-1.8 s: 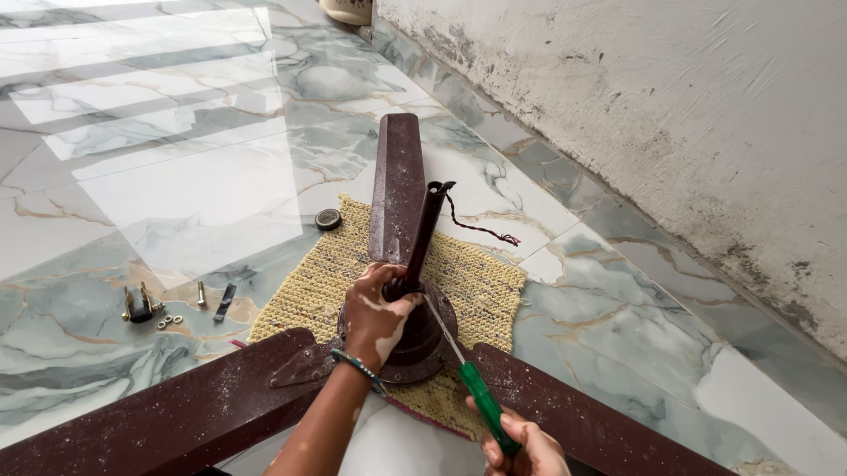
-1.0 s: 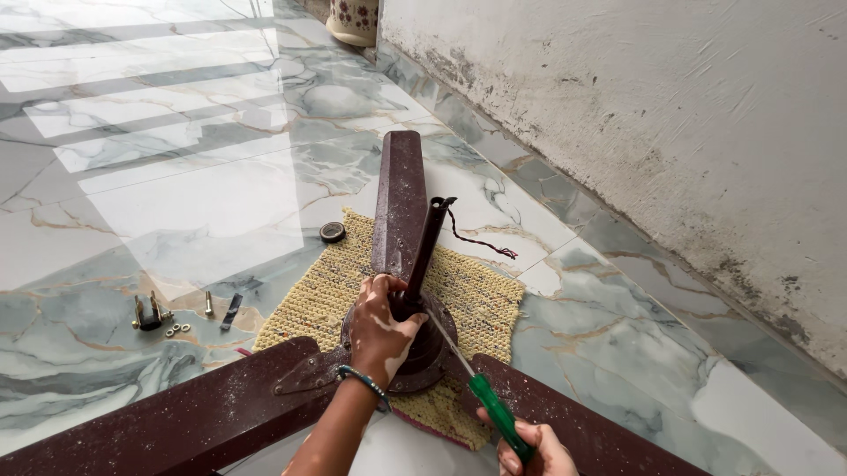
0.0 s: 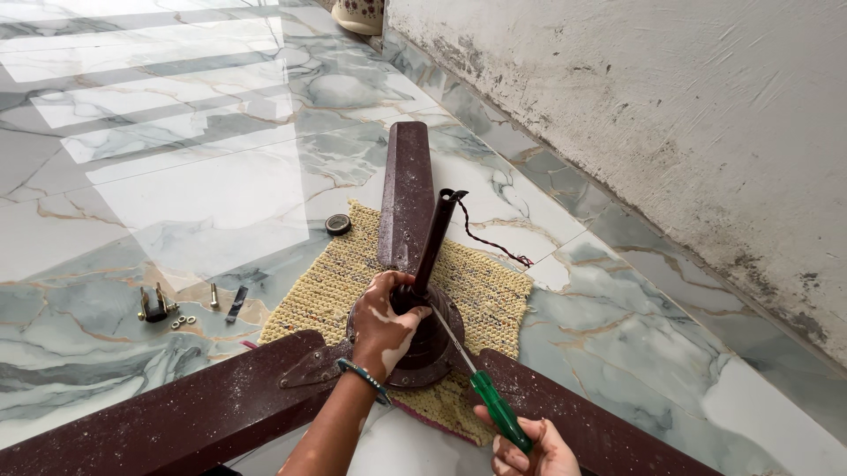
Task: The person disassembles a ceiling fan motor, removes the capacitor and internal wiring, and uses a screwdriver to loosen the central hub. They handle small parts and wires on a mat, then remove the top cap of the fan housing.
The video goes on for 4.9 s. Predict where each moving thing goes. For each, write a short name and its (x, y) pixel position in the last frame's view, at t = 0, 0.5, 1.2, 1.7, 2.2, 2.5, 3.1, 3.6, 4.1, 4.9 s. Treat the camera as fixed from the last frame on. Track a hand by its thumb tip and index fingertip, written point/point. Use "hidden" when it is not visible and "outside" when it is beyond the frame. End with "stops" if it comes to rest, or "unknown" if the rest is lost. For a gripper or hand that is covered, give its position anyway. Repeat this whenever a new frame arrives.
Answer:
green-handled screwdriver: (480, 378) (479, 379) (478, 375) (481, 376) (483, 375) (484, 376) (484, 375) (488, 371) (522, 340) (486, 304)
right hand: (524, 423)/(484, 413) (523, 424)/(483, 413) (506, 427)/(507, 397) (499, 422)/(503, 385) (500, 406)/(502, 385) (489, 411)/(501, 375) (498, 398)/(498, 378) (492, 402)/(503, 369) (524, 369)/(528, 342) (473, 337)/(480, 308)

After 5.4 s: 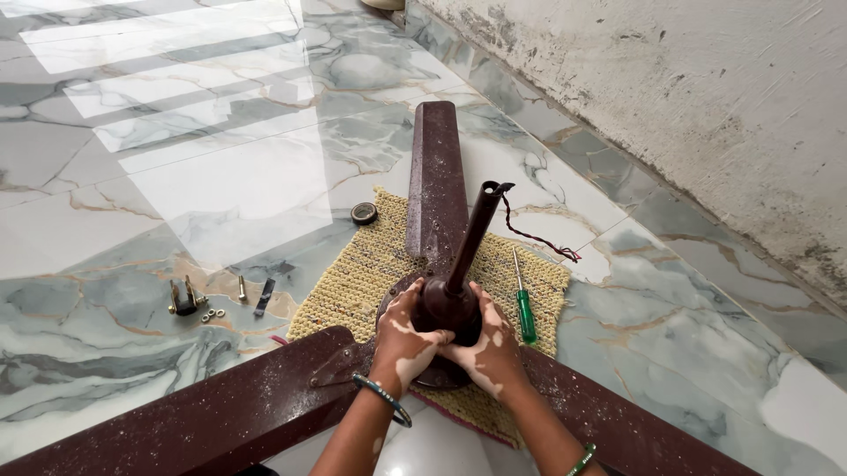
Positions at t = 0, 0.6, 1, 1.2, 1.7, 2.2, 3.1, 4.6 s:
brown bell-shaped fan canopy: (447, 312) (455, 285) (473, 242) (477, 235) (480, 224) (484, 214) (497, 209) (559, 108)
twisted red and black wire: (527, 235) (527, 235) (527, 235) (527, 235) (527, 235) (614, 149) (609, 75) outside
left hand: (453, 338)/(421, 279) (464, 312)/(431, 248) (485, 273)/(444, 207) (485, 262)/(446, 198) (488, 256)/(446, 192) (508, 246)/(458, 174) (515, 254)/(468, 163) (613, 188)/(510, 74)
right hand: (428, 344)/(465, 277) (444, 316)/(487, 253) (460, 280)/(499, 219) (460, 273)/(504, 211) (461, 266)/(506, 203) (538, 224)/(566, 153) (565, 122)/(551, 113) (570, 206)/(567, 116)

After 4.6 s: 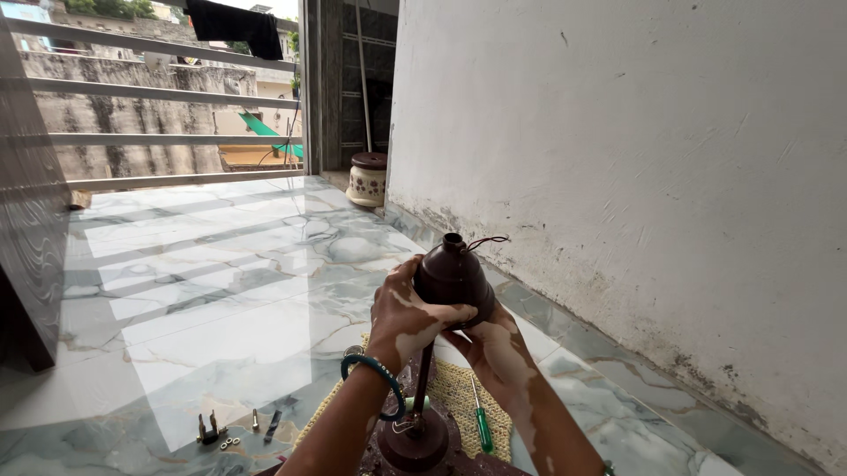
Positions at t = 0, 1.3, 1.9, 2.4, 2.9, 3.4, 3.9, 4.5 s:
brown bell-shaped fan canopy: (454, 282) (459, 328) (460, 344) (460, 358) (460, 364) (459, 313) (439, 283) (357, 272)
twisted red and black wire: (486, 241) (485, 295) (475, 308) (467, 314) (476, 300) hidden hidden (454, 354)
left hand: (473, 314)/(432, 268) (464, 370)/(454, 290) (484, 354)/(440, 306) (478, 367)/(459, 320) (479, 381)/(458, 324) (480, 319)/(462, 281) (451, 274)/(432, 258) (359, 254)/(345, 259)
right hand: (467, 325)/(463, 284) (494, 311)/(494, 291) (478, 326)/(486, 320) (475, 326)/(472, 314) (488, 308)/(490, 299) (540, 276)/(531, 244) (472, 301)/(452, 291) (443, 312)/(436, 303)

